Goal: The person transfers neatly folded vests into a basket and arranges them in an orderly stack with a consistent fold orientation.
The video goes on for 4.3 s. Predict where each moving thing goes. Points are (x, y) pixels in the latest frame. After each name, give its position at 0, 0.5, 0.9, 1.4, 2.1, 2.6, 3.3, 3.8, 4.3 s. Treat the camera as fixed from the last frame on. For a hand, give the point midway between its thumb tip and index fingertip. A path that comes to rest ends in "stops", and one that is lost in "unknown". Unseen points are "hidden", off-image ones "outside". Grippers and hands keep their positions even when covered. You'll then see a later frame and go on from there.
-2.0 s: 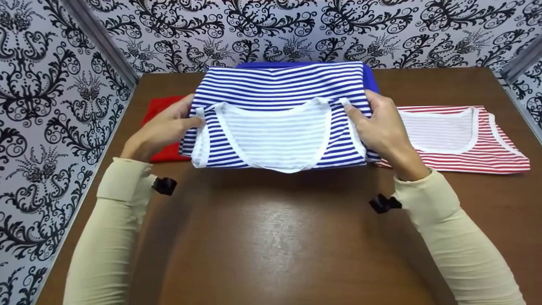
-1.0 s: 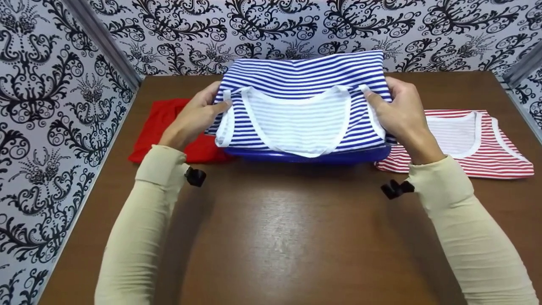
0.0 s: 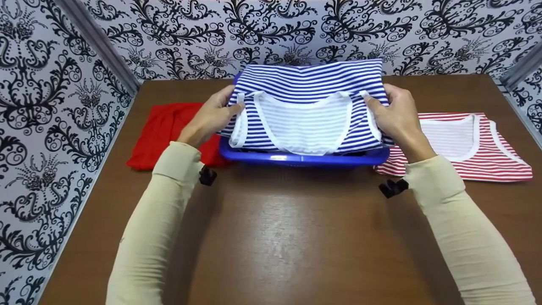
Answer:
blue and white striped vest: (305, 108) (306, 113) (304, 115) (304, 116) stops
left hand: (247, 98) (248, 101) (249, 105) stops
right hand: (366, 94) (362, 101) (360, 104) (361, 107) (360, 105) (361, 109) (361, 111) (355, 108) (357, 110)

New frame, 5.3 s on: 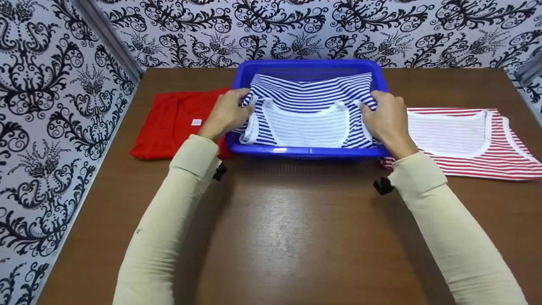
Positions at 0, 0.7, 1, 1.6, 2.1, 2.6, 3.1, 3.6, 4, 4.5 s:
left hand: (255, 99) (255, 99) (255, 99) (255, 99) (255, 99) (255, 101) (255, 104) (253, 109) stops
right hand: (367, 107) (367, 104) (366, 105) (364, 107) (367, 107) (367, 107) (367, 107) (363, 110) (357, 119) (354, 119)

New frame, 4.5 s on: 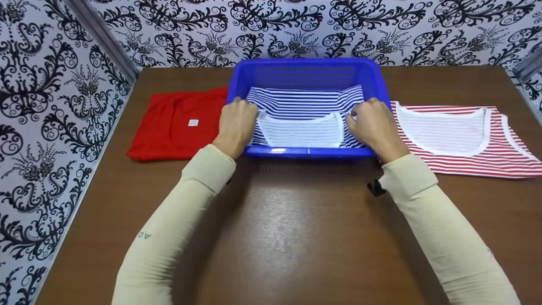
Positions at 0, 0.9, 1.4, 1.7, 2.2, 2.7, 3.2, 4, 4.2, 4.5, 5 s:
left hand: (251, 114) (259, 116) (260, 124) (260, 125) (273, 120) (294, 134) (323, 170) (360, 186) (368, 183) (376, 177) (388, 174)
right hand: (352, 118) (353, 119) (353, 119) (353, 115) (363, 105) (393, 111) (426, 127) (467, 150) (474, 154) (479, 158) (495, 152)

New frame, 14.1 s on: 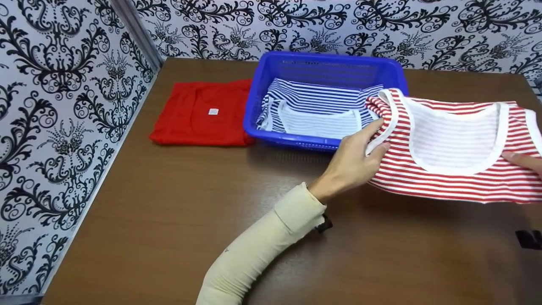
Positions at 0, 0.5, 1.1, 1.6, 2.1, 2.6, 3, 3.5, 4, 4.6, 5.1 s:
red and white striped vest: (457, 151) (447, 147) (435, 143) (415, 139) (400, 135) (385, 130) (377, 123) (365, 115) (356, 109) (350, 101) (345, 99)
left hand: (388, 134) (377, 129) (359, 123) (339, 118) (325, 115) (312, 109) (304, 102) (292, 95) (287, 90) (281, 83) (278, 81)

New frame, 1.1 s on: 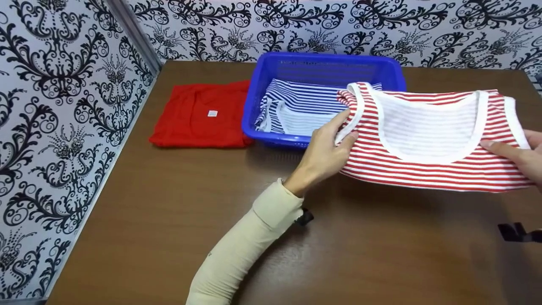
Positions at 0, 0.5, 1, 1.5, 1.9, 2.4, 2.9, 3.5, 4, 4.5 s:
red and white striped vest: (434, 141) (414, 137) (398, 134) (383, 129) (375, 122) (363, 114) (354, 108) (348, 100) (343, 98) (338, 96)
left hand: (357, 123) (337, 118) (322, 115) (309, 110) (301, 103) (290, 96) (285, 91) (278, 83) (275, 82) (274, 81)
right hand: (487, 141) (465, 138) (450, 135) (436, 132) (429, 124) (418, 117) (408, 111) (405, 102) (399, 99) (394, 98)

